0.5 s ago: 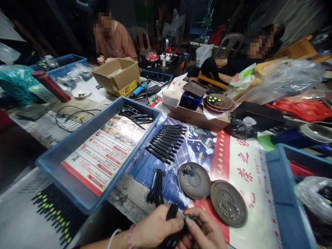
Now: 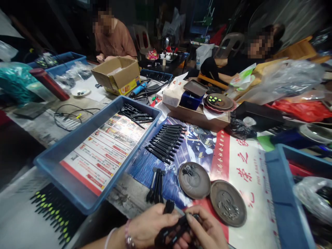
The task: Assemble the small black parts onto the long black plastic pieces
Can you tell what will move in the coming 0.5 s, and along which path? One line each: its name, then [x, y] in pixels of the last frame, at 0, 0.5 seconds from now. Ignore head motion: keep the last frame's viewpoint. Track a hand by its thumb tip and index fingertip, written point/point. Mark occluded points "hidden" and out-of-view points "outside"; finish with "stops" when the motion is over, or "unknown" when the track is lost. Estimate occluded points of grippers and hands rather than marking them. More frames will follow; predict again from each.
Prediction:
left hand: [182, 215]/[190, 230] [185, 231]/[187, 227]

